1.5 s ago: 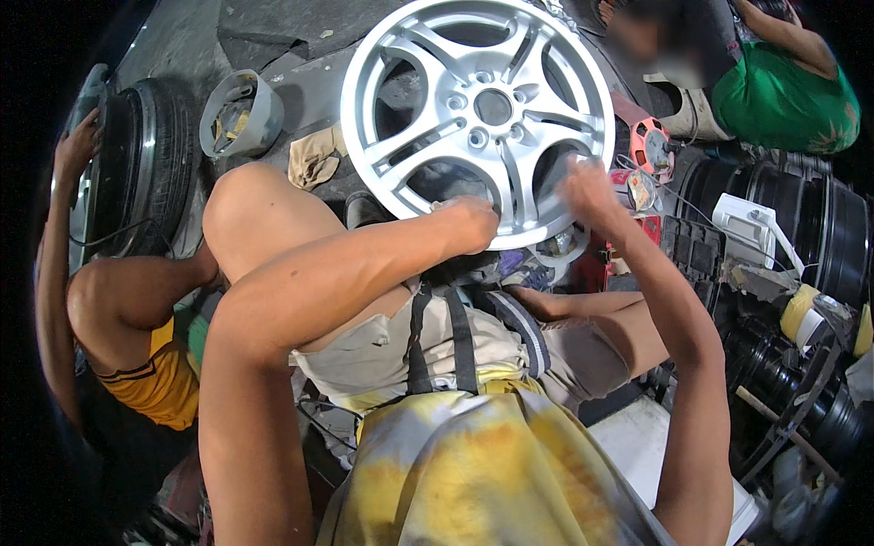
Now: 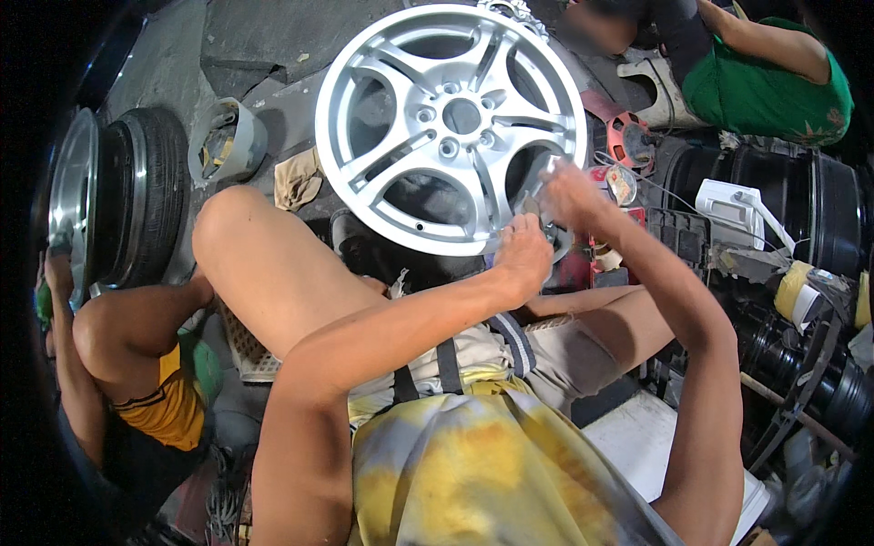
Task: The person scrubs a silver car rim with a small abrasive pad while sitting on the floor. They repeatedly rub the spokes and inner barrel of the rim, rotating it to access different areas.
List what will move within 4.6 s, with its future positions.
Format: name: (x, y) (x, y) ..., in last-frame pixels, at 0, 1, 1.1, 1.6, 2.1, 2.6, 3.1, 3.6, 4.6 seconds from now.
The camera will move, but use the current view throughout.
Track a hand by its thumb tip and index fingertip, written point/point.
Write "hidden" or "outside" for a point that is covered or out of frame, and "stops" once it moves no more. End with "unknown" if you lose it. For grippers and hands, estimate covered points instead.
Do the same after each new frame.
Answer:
small beige wiping cloth: (526, 212) (543, 193) (549, 179) (558, 82) (529, 204) (369, 205) (436, 232) (312, 112) (322, 68)
small gray abrasive pad: (545, 175) (605, 198) (606, 198) (621, 176) (606, 171) (575, 161) (485, 215) (422, 226) (397, 212)
left hand: (531, 259)/(528, 242) (539, 220)/(540, 182) (543, 221)/(552, 181) (576, 128)/(567, 87) (509, 250)/(539, 209) (341, 219)/(373, 209) (411, 247)/(436, 235) (290, 104)/(305, 95) (291, 62)/(312, 54)
right hand: (550, 193)/(557, 191) (613, 194)/(612, 195) (617, 190)/(616, 191) (630, 180)/(628, 182) (616, 169)/(612, 165) (584, 158)/(582, 156) (492, 209)/(484, 200) (448, 234)/(438, 221) (419, 216)/(415, 212)

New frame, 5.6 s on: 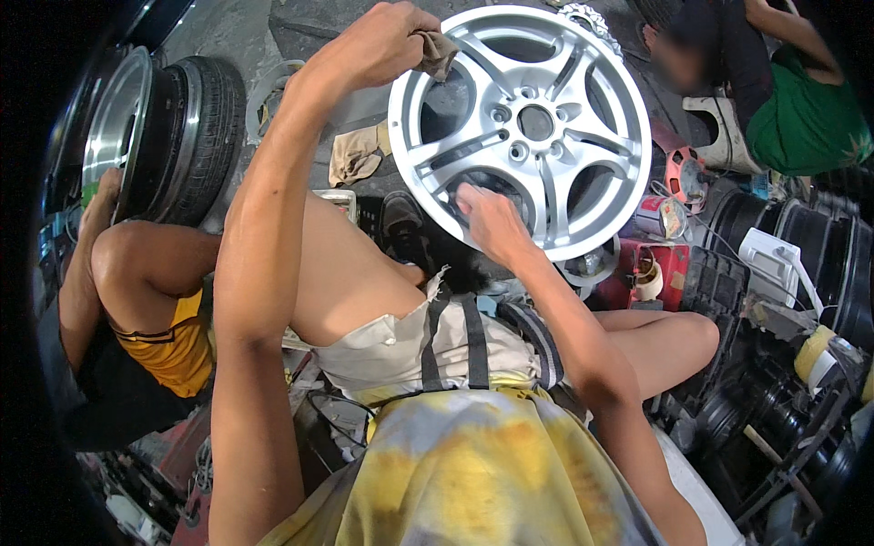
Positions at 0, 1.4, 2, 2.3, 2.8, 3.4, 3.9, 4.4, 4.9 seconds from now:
small beige wiping cloth: (436, 53) (417, 56) (429, 56) (426, 56) (424, 61) (429, 65) (427, 64) (423, 95) (442, 136)
small gray abrasive pad: (456, 203) (449, 207) (446, 197) (436, 201) (438, 198) (437, 197) (453, 213) (476, 230) (443, 205)
left hand: (410, 41)/(432, 42) (391, 41)/(411, 36) (406, 41)/(420, 43) (399, 42)/(417, 44) (397, 47)/(418, 46) (403, 50)/(423, 46) (400, 47)/(416, 49) (402, 81)/(414, 79) (431, 129)/(437, 135)
right hand: (477, 208)/(472, 203) (468, 211)/(467, 211) (460, 203)/(460, 207) (451, 204)/(450, 207) (449, 201)/(446, 200) (455, 198)/(449, 198) (470, 219)/(466, 220) (482, 234)/(476, 233) (466, 216)/(458, 212)

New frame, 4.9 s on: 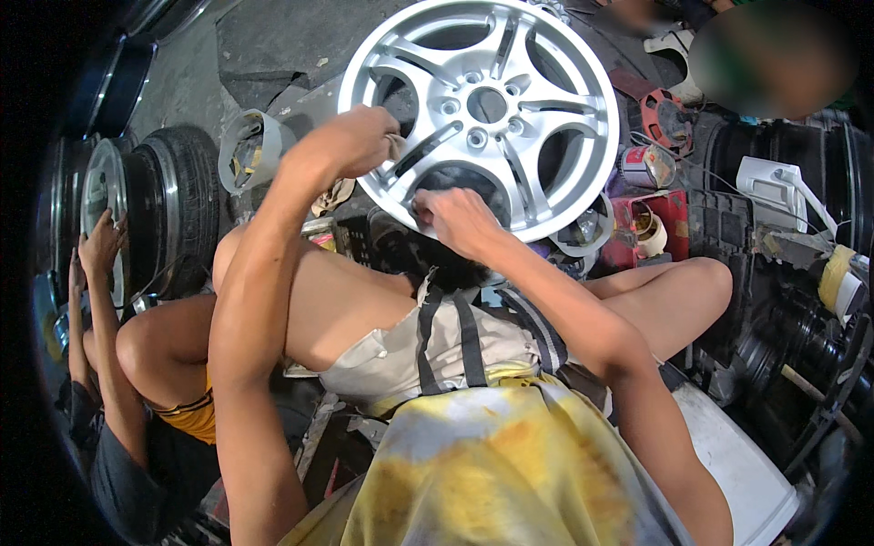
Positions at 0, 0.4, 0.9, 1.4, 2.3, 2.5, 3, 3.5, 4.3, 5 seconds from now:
silver five-spoke car rim: (482, 113) (482, 113) (482, 113) (482, 113) (474, 109) (483, 107) (504, 110) (492, 111) (480, 110) (480, 110)
small beige wiping cloth: (395, 145) (403, 197) (407, 217) (348, 131) (403, 127) (457, 187) (463, 139) (394, 69) (398, 90) (559, 203)
small gray abrasive pad: (417, 209) (469, 220) (559, 205) (636, 180) (583, 174) (606, 102) (756, 198) hidden hidden hidden
left hand: (381, 141)/(390, 145) (420, 240)/(419, 220) (395, 231)/(410, 209) (352, 162)/(352, 140) (423, 123)/(406, 145) (459, 168)/(460, 190) (459, 129)/(451, 136) (419, 71)/(390, 87) (414, 107)/(396, 102) (549, 234)/(553, 212)
right hand: (442, 214)/(433, 212) (485, 225)/(481, 225) (574, 196)/(565, 189) (645, 176)/(635, 163) (584, 158)/(580, 168) (611, 102)/(610, 100) (764, 195)/(755, 181) (633, 301)/(637, 300) (746, 247)/(752, 254) (714, 146)/(713, 164)

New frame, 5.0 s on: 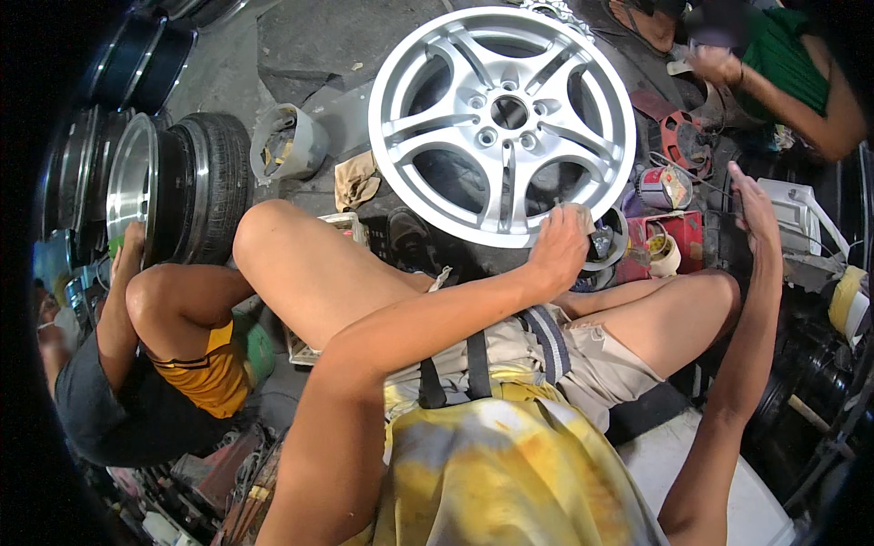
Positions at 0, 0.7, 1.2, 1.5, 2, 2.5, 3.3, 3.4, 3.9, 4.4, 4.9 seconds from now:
small beige wiping cloth: (579, 217) (376, 73) (360, 68) (390, 64) (385, 66) (399, 69) (397, 76) (381, 83) (418, 126) (472, 204) (501, 220)
small gray abrasive pad: hidden (464, 223) (440, 207) (432, 196) (429, 172) (420, 189) (425, 191) (480, 236) (505, 233) (528, 230) (544, 238)
left hand: (567, 246)/(573, 226) (342, 77)/(366, 62) (330, 69)/(358, 56) (352, 65)/(380, 49) (346, 71)/(373, 57) (353, 71)/(382, 57) (353, 78)/(380, 62) (340, 83)/(365, 68) (392, 134)/(414, 128) (455, 235)/(462, 229) (505, 251)/(516, 242)
right hand: (734, 171)/(732, 190) (475, 231)/(467, 220) (453, 214)/(447, 202) (446, 204)/(440, 193) (441, 183)/(439, 174) (427, 192)/(431, 185) (431, 196)/(437, 191) (470, 227)/(462, 213) (481, 232)/(469, 219) (539, 230)/(533, 230) (567, 233)/(556, 225)

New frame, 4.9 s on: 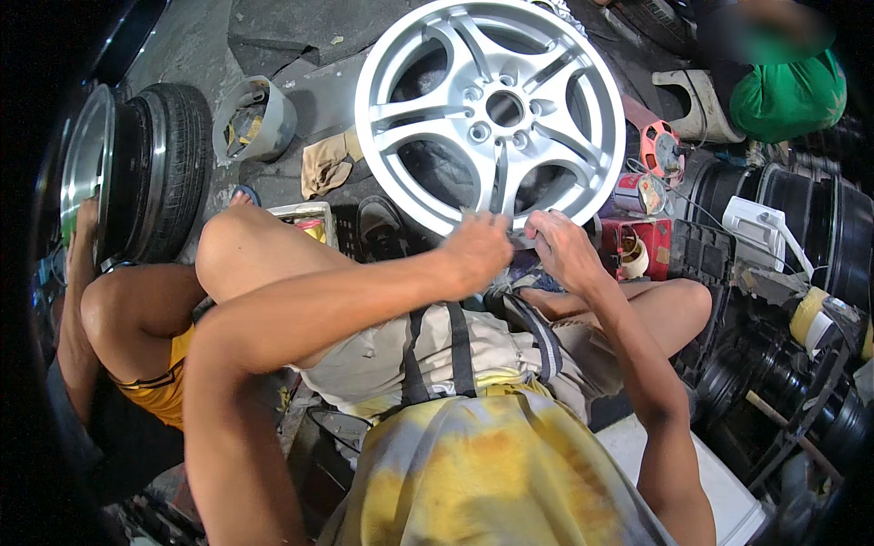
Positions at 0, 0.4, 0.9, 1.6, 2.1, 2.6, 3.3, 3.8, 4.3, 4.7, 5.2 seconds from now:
small beige wiping cloth: (478, 218) (377, 148) (441, 149) (423, 118) (424, 172) (434, 269) (436, 257) hidden hidden hidden hidden
small gray abrasive pad: (523, 239) (527, 236) (468, 225) (463, 223) (509, 227) (488, 229) (492, 227) (480, 225) (489, 227) (479, 223) (478, 225)
left hand: (482, 251)/(492, 241) (397, 178)/(403, 177) (421, 139)/(419, 137) (400, 110)/(411, 106) (452, 149)/(414, 153) (481, 242)/(479, 223) (472, 228)/(466, 227) stops
right hand: (546, 234)/(536, 226) (542, 235)/(541, 230) (481, 237)/(472, 227) (485, 236)/(474, 229) (522, 235)/(509, 227) (502, 237)/(496, 232) (501, 236)/(499, 232) (496, 234)/(496, 232) stops

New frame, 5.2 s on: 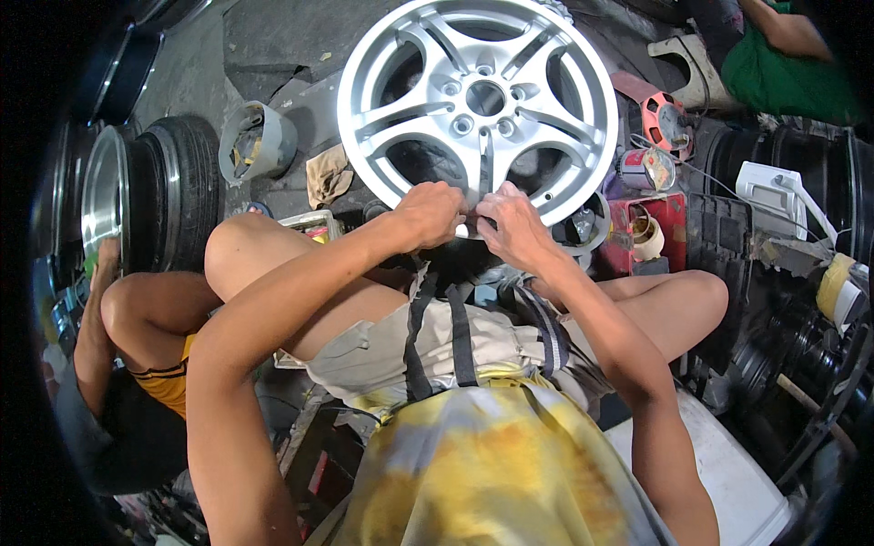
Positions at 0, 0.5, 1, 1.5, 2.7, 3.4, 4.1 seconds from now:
small beige wiping cloth: hidden hidden (401, 282) (383, 237) hidden (342, 199) (360, 195)
small gray abrasive pad: (471, 218) (444, 210) (555, 191) (510, 227) (627, 160) (563, 228) (563, 206)
left hand: (464, 220)/(462, 218) (428, 207)/(429, 199) (440, 245)/(463, 223) (421, 208)/(426, 205) (473, 264)/(473, 261) (387, 215)/(387, 208) (466, 207)/(488, 201)
right hand: (488, 224)/(489, 223) (470, 213)/(467, 209) (560, 197)/(565, 199) (517, 220)/(526, 214) (629, 174)/(627, 171) (580, 223)/(580, 224) (564, 208)/(566, 199)

